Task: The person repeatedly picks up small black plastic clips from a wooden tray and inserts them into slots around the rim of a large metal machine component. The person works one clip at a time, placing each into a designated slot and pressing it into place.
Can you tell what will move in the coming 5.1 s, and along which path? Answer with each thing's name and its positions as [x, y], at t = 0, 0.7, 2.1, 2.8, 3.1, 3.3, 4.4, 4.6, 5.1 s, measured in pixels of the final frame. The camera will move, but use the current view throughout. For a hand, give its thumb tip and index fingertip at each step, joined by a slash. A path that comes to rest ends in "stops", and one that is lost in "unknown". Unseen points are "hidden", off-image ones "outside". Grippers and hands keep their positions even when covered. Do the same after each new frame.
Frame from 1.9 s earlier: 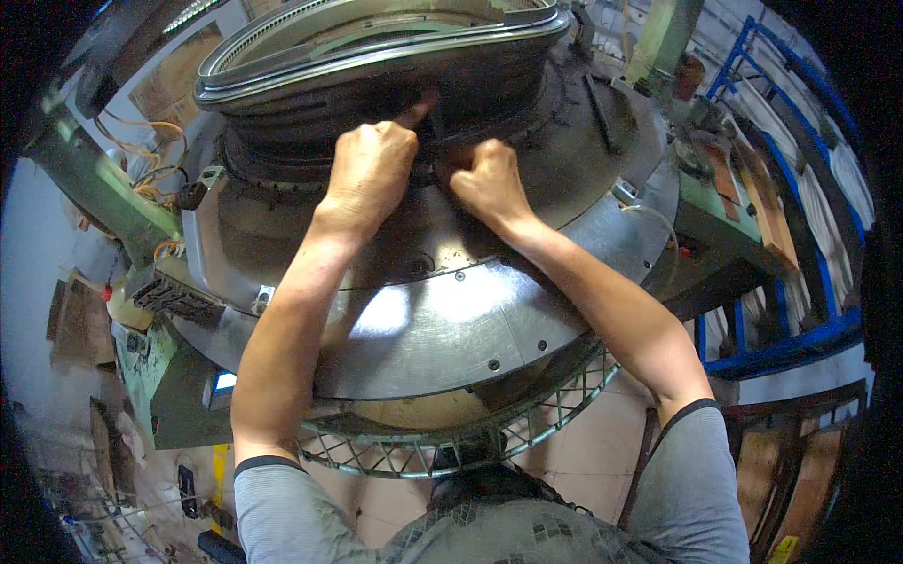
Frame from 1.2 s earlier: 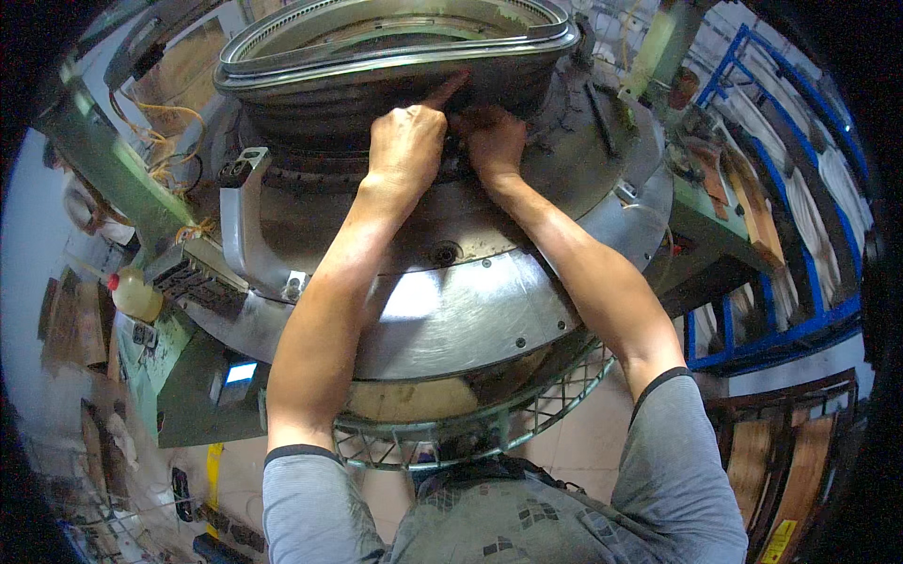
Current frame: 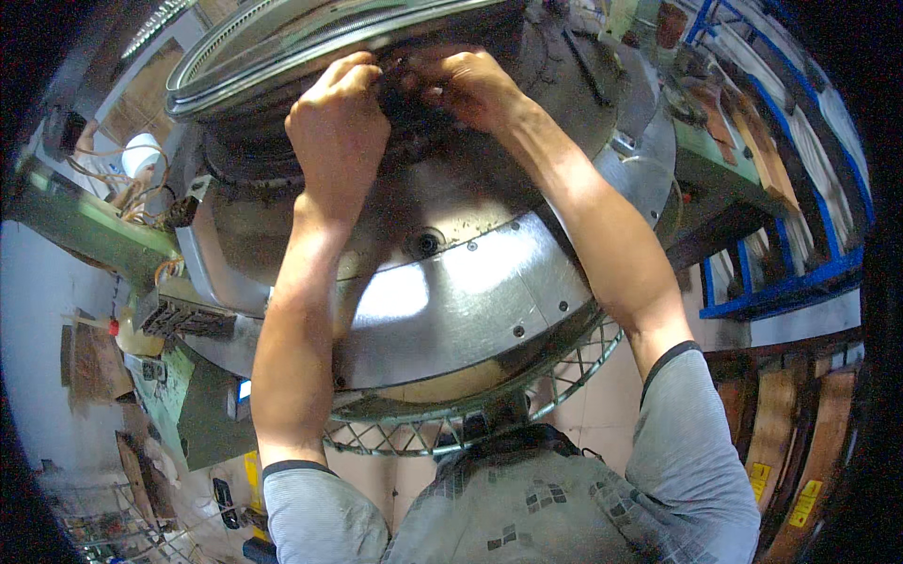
flat bundle of thin dark metal clips: [394, 73] [387, 91] [434, 74] [433, 72] [433, 70] [433, 70] [436, 70] [436, 74] [433, 91]
left hand: [362, 80]/[377, 67] [402, 104]/[394, 94] [431, 140]/[438, 114] [433, 136]/[442, 111] [433, 137]/[440, 112] [434, 137]/[442, 114] [434, 141]/[440, 114] [420, 131]/[428, 101] [412, 131]/[412, 115]
right hand: [415, 65]/[400, 64] [405, 121]/[409, 122] [447, 96]/[442, 87] [448, 96]/[444, 88] [448, 96]/[445, 88] [449, 96]/[445, 89] [449, 92]/[450, 86] [454, 101]/[451, 94] [464, 129]/[459, 124]

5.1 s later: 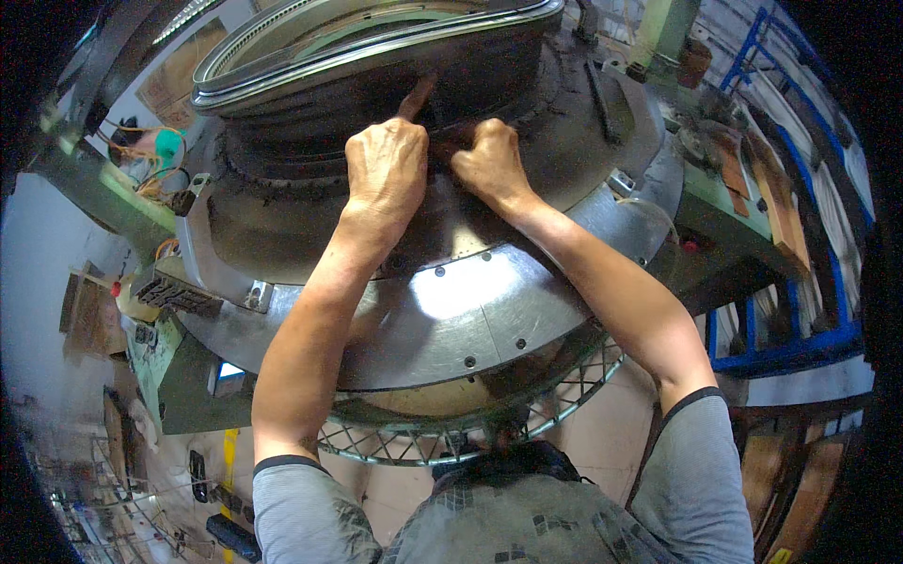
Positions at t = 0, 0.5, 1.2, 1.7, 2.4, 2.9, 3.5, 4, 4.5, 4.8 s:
flat bundle of thin dark metal clips: hidden hidden hidden hidden hidden hidden hidden hidden [793, 243] [744, 299]
left hand: [407, 151]/[410, 134] [405, 135]/[409, 125] [392, 123]/[405, 112] [387, 120]/[399, 119] [356, 146]/[399, 103] [516, 222]/[509, 176] [700, 261]/[705, 244] [719, 245]/[725, 231] [792, 253]/[785, 237] [752, 297]/[748, 290]
right hand: [462, 153]/[459, 147] [446, 127]/[451, 124] [442, 87]/[437, 90] [437, 102]/[425, 94] [573, 247]/[564, 235] [791, 315]/[786, 313] [764, 166]/[760, 157] [757, 155]/[756, 150] [799, 247]/[803, 243] [750, 297]/[757, 287]

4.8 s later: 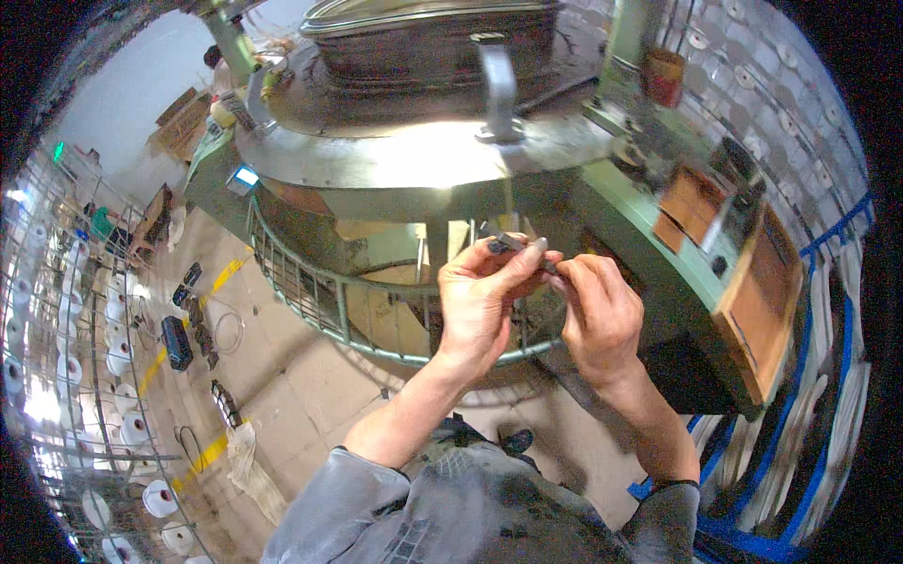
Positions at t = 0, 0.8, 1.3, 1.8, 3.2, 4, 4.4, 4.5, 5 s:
flat bundle of thin dark metal clips: [525, 252] [314, 100] [342, 74] [358, 69] stops
left hand: [530, 250]/[527, 238] [316, 101]/[317, 97] [322, 85]/[325, 80] [334, 81]/[338, 86] [342, 85]/[344, 88] stops
right hand: [566, 283]/[566, 261] [323, 127]/[329, 135] [351, 95]/[352, 104] [364, 92]/[367, 95] stops

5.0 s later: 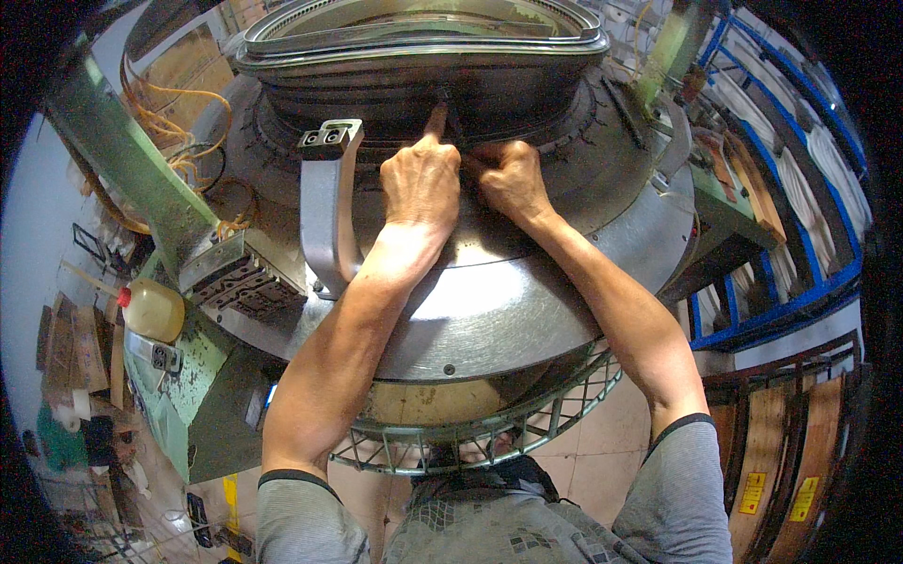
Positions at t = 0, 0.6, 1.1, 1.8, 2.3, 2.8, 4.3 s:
flat bundle of thin dark metal clips: [454, 123] [454, 122] [456, 131] hidden hidden [442, 109] [465, 123]
left hand: [438, 163]/[436, 162] [439, 163]/[439, 161] [432, 154]/[431, 161] [432, 123]/[432, 129] [425, 140]/[429, 130] [419, 125]/[429, 98] [446, 162]/[447, 153]
right hand: [471, 160]/[467, 157] [475, 160]/[468, 156] [457, 173]/[470, 174] [443, 120]/[450, 124] [444, 115]/[465, 120] [447, 108]/[434, 101] [491, 167]/[480, 160]

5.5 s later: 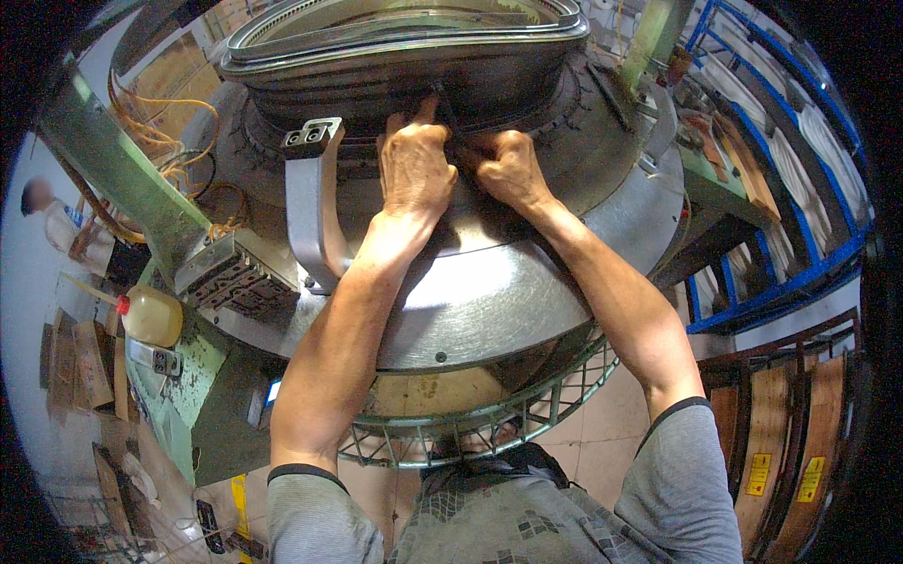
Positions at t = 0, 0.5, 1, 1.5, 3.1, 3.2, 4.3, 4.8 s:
left hand: [434, 155]/[438, 148] [436, 162]/[439, 150] [438, 159]/[445, 141] [437, 158]/[446, 138] [439, 162]/[445, 147] [438, 161]/[445, 141] [424, 127]/[422, 134] [434, 127]/[435, 122]
right hand: [475, 156]/[470, 153] [476, 158]/[469, 153] [478, 160]/[468, 153] [479, 159]/[473, 155] [476, 158]/[479, 157] [475, 158]/[479, 157] [448, 107]/[462, 105] [446, 104]/[437, 103]

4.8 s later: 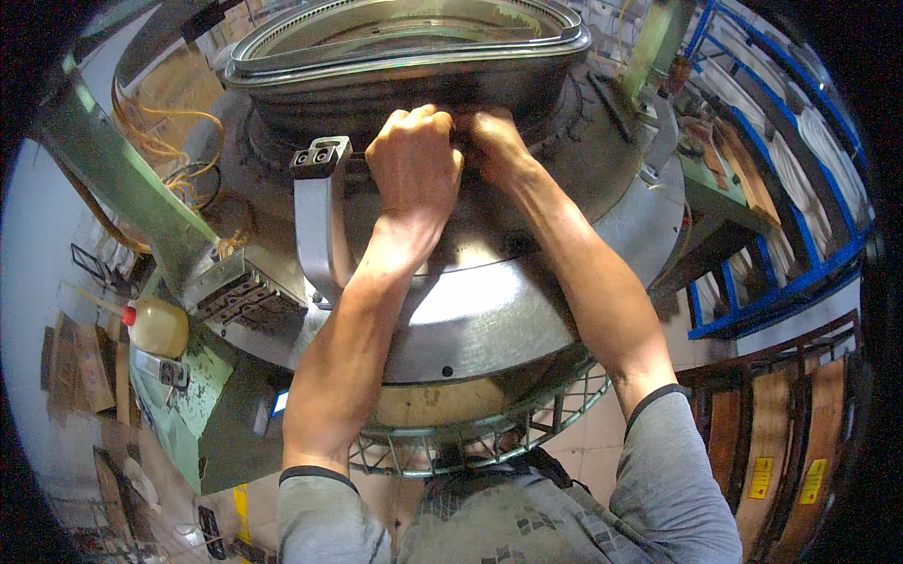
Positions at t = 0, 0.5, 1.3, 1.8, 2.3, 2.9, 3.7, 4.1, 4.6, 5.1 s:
flat bundle of thin dark metal clips: hidden hidden hidden hidden hidden [707, 138] [772, 199] [737, 273] [674, 244] [479, 167]
left hand: [439, 143]/[440, 138] [429, 154]/[424, 147] [470, 127]/[435, 111] [670, 219]/[656, 198] [706, 214]/[701, 205] [738, 157]/[729, 151] [779, 201]/[758, 177] [744, 272]/[719, 244] [698, 241]/[685, 231] [486, 166]/[482, 157]
right hand: [450, 118]/[440, 116] [480, 116]/[465, 108] [728, 337]/[723, 335] [760, 178]/[757, 173] [717, 135]/[714, 133] [718, 145]/[713, 141] [776, 191]/[772, 172] [734, 263]/[728, 248] [678, 266]/[670, 256] [508, 204]/[508, 210]

